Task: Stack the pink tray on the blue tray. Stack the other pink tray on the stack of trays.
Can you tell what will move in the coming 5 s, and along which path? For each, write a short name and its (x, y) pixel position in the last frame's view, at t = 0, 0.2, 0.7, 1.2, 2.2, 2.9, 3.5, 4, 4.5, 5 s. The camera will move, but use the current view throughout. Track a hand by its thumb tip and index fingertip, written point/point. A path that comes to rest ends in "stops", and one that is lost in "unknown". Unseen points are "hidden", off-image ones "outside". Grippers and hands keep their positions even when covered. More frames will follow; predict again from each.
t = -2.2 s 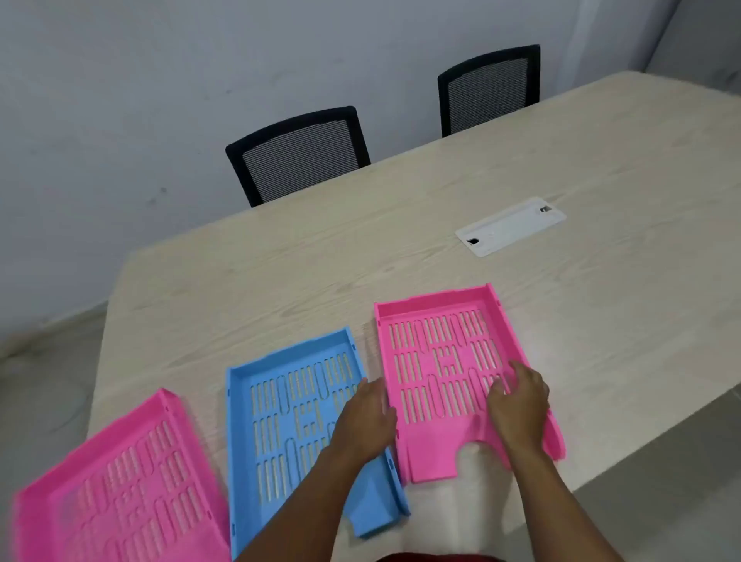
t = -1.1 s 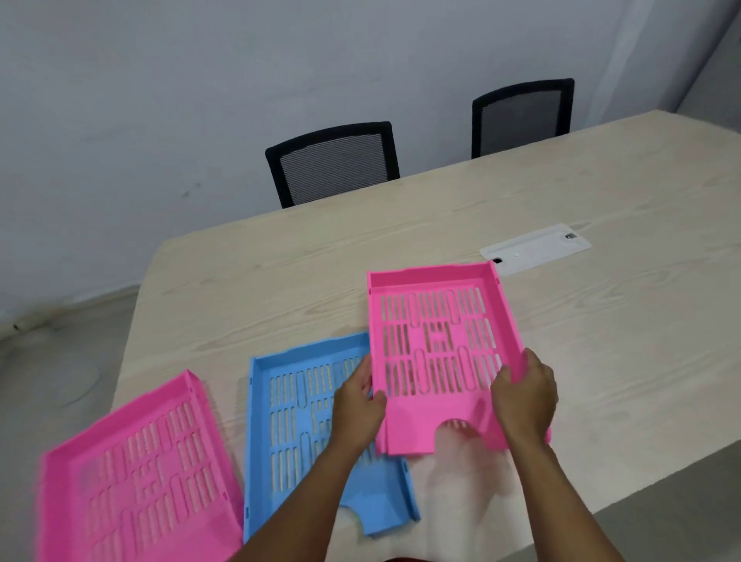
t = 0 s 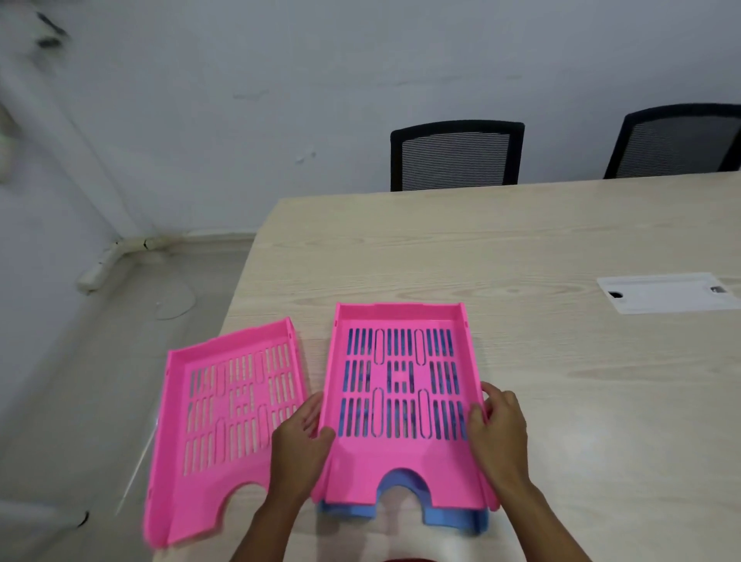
pink plastic tray: (401, 387) (400, 389) (402, 390) (408, 393) (416, 388) (424, 371) (417, 376) stops
pink plastic tray: (237, 411) (237, 411) (237, 411) (237, 411) (237, 411) (237, 411) (237, 411) (240, 410) (236, 377) (362, 337)
left hand: (329, 438)/(319, 395) (328, 442)/(319, 396) (329, 442)/(320, 400) (330, 432)/(327, 392) (350, 416)/(357, 402) (359, 396)/(356, 376) (242, 426)/(242, 403) (165, 475)/(151, 461) (143, 451)/(157, 429) (273, 388)/(274, 361)
right hand: (480, 406)/(476, 385) (479, 411)/(475, 389) (482, 407)/(477, 386) (488, 420)/(484, 400) (500, 406)/(480, 416) (484, 389)/(489, 359) (320, 402)/(321, 377) (293, 433)/(297, 405) (296, 390)/(287, 371) (441, 372)/(445, 342)

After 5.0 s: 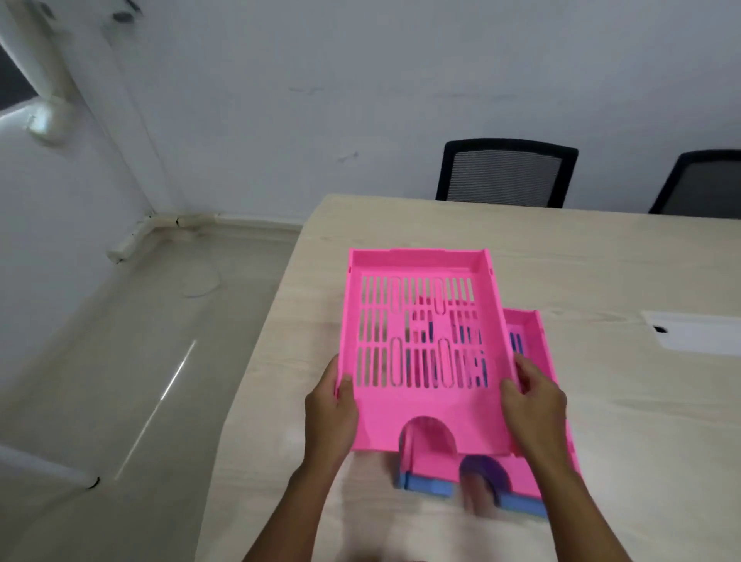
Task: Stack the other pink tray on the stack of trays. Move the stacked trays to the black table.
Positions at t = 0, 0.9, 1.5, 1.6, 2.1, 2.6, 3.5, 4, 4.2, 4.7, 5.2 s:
pink plastic tray: (523, 345) (523, 345) (523, 345) (523, 345) (523, 345) (557, 497) outside outside outside outside outside
pink plastic tray: (423, 338) (486, 370) (485, 362) (484, 364) (483, 364) (479, 368) (17, 534) outside outside outside outside
blue plastic tray: (438, 487) (438, 487) (438, 487) (438, 487) (438, 487) (541, 509) outside outside outside outside outside
left hand: (344, 377)/(345, 351) (420, 395)/(424, 375) (423, 383)/(426, 370) (422, 385)/(426, 377) (433, 373)/(426, 378) (432, 384)/(444, 393) outside outside outside outside outside
right hand: (510, 382)/(513, 354) (588, 409)/(571, 392) (575, 392)/(566, 382) (577, 396)/(568, 385) (579, 385)/(566, 389) (573, 387)/(531, 399) (113, 459)/(101, 494) outside outside outside outside

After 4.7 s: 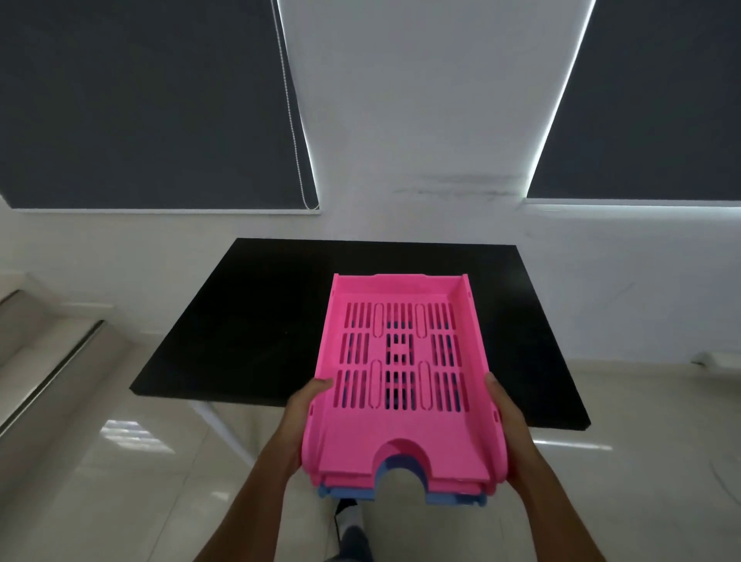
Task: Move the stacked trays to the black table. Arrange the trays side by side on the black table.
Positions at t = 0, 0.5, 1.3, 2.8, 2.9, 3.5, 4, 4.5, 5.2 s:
pink plastic tray: (454, 488) (431, 377) (400, 329) (368, 278) (368, 278) (368, 278) (368, 278) (368, 278) (367, 285)
pink plastic tray: (399, 359) (397, 302) (366, 268) (476, 271) (481, 278) (476, 305) stops
blue plastic tray: (449, 498) (426, 379) (397, 328) (357, 318) stops
left hand: (337, 387)/(352, 390) (352, 302)/(359, 308) (322, 263)/(331, 271) (438, 260)/(433, 244) (445, 266)/(443, 249) (455, 291)/(436, 281) (454, 296)/(438, 288) (451, 260)/(444, 248) (328, 270)/(321, 257)
right hand: (482, 377)/(455, 387) (450, 300)/(434, 308) (409, 256)/(400, 264) (536, 272)/(524, 270) (541, 279)/(529, 279) (537, 301)/(526, 302) (537, 304)/(526, 305) (504, 272)/(506, 266) (408, 282)/(411, 275)

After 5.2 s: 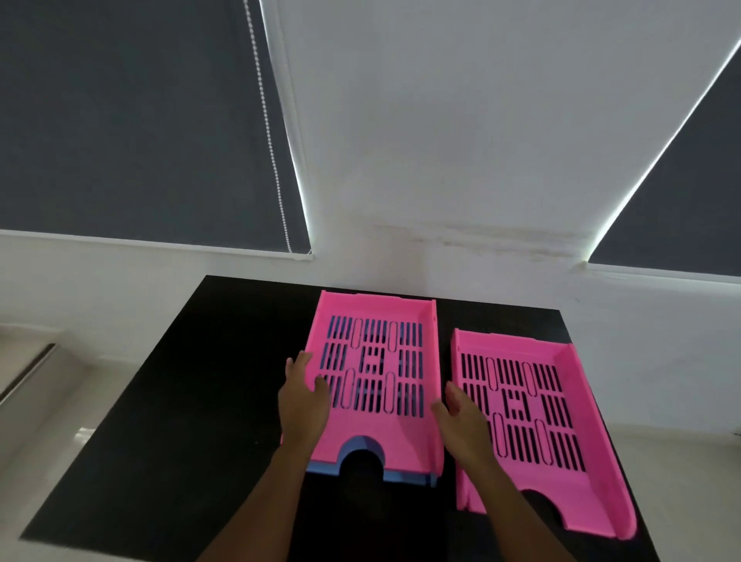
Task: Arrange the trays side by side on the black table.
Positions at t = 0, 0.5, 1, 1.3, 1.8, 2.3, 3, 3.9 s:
pink plastic tray: (372, 371) (373, 365) (285, 355) (245, 373) (251, 391) stops
blue plastic tray: (362, 445) (362, 445) (362, 445) (362, 445) (362, 445) (362, 445) (362, 445) (371, 378)
left hand: (319, 377)/(310, 352) (296, 389)/(305, 385) (185, 390)/(196, 380) (136, 416)/(150, 408) (140, 425)/(155, 417) (166, 402)/(157, 384) (305, 406)/(288, 370) (312, 415)/(305, 374)
right hand: (434, 401)/(437, 383) (427, 401)/(428, 382) (313, 378)/(313, 368) (262, 398)/(264, 375) (263, 418)/(261, 400) (304, 403)/(300, 391) (427, 432)/(467, 433) (431, 432)/(432, 419)

